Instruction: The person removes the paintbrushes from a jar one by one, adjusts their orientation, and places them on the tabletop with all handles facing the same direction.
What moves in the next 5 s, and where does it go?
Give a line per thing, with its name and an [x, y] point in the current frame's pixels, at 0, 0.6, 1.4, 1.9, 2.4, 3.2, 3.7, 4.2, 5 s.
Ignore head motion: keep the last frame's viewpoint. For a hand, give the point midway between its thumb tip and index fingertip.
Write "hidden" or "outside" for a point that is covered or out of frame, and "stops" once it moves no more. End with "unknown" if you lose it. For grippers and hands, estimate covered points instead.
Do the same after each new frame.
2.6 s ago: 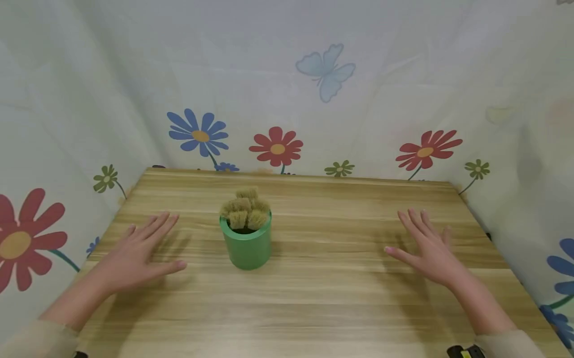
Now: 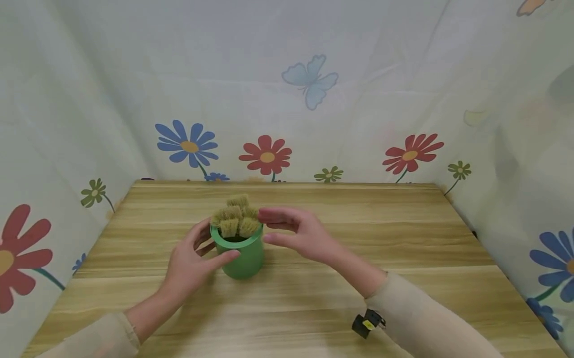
narrow orange-handled paintbrush: [248, 229] [246, 230] [247, 227] [259, 214] [289, 195] [304, 230] [296, 238] [290, 250] [288, 255]
right hand: [257, 223] [244, 223] [247, 212] [269, 183] [303, 161] [297, 193] [288, 202] [282, 214] [278, 220]

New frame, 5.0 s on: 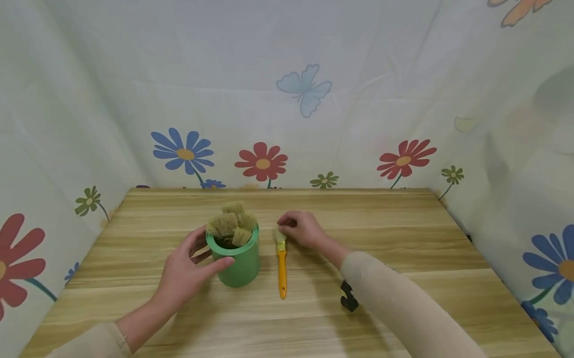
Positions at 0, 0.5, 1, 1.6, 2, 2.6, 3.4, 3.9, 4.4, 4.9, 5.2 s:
narrow orange-handled paintbrush: [240, 238] [240, 238] [240, 238] [240, 238] [240, 238] [240, 238] [236, 239] [237, 235] [246, 221] [272, 203] [289, 203]
right hand: [274, 225] [277, 224] [281, 213] [268, 212] [255, 224] [239, 237] [237, 234] [243, 217] [264, 192] [290, 170] [300, 170]

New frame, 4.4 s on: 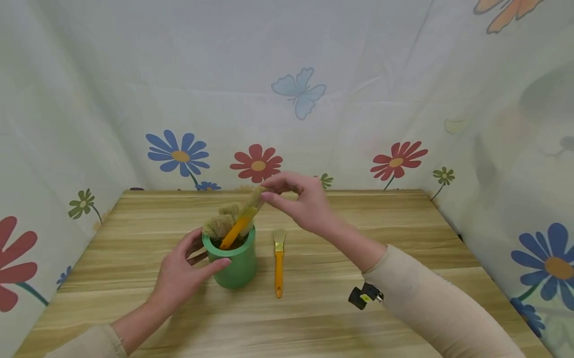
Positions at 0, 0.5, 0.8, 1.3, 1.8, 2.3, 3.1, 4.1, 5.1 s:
narrow orange-handled paintbrush: [240, 223] [267, 204] [285, 204] [295, 224] [299, 241] [299, 250] [296, 259] [295, 261] [296, 267]
right hand: [259, 194] [285, 172] [294, 172] [297, 191] [296, 209] [294, 216] [290, 225] [289, 228] [290, 210]

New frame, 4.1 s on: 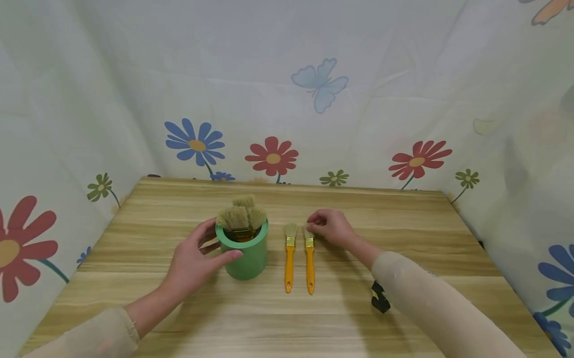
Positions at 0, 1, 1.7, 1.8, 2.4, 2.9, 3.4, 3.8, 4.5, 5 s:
wide orange-handled paintbrush: [239, 220] [239, 220] [239, 220] [239, 220] [239, 220] [239, 220] [235, 222] [239, 223] [253, 210] [272, 187]
right hand: [302, 224] [305, 206] [276, 209] [271, 209] [246, 217] [235, 215] [229, 218] [233, 213] [254, 182] [282, 153]

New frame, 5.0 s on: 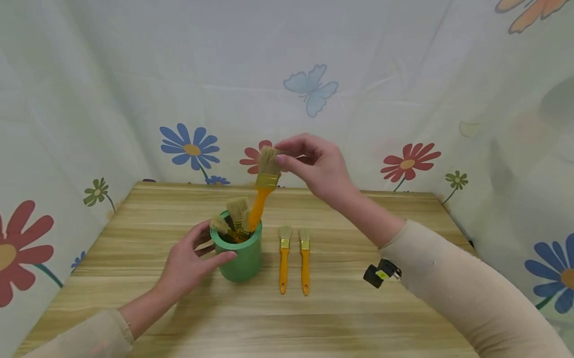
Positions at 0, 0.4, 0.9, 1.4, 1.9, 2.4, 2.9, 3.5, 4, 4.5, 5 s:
wide orange-handled paintbrush: [264, 189] [289, 184] [306, 208] [318, 228] [326, 245] [326, 255] [326, 261] [324, 259] [324, 258] [322, 267] [322, 267]
right hand: [273, 156] [297, 150] [308, 175] [317, 194] [323, 209] [323, 217] [319, 225] [318, 224] [320, 223] [324, 221] [322, 209]

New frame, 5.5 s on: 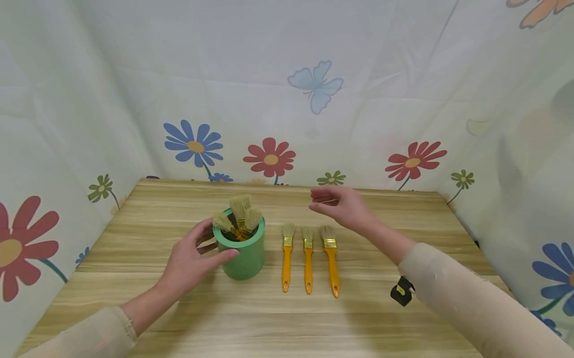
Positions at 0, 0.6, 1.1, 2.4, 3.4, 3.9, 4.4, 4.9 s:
medium orange-handled paintbrush: [252, 220] [252, 220] [252, 220] [244, 225] [241, 220] [253, 212] [290, 189] [319, 194]
right hand: [305, 200] [276, 206] [257, 216] [240, 222] [240, 206] [266, 182] [310, 161] [335, 164]

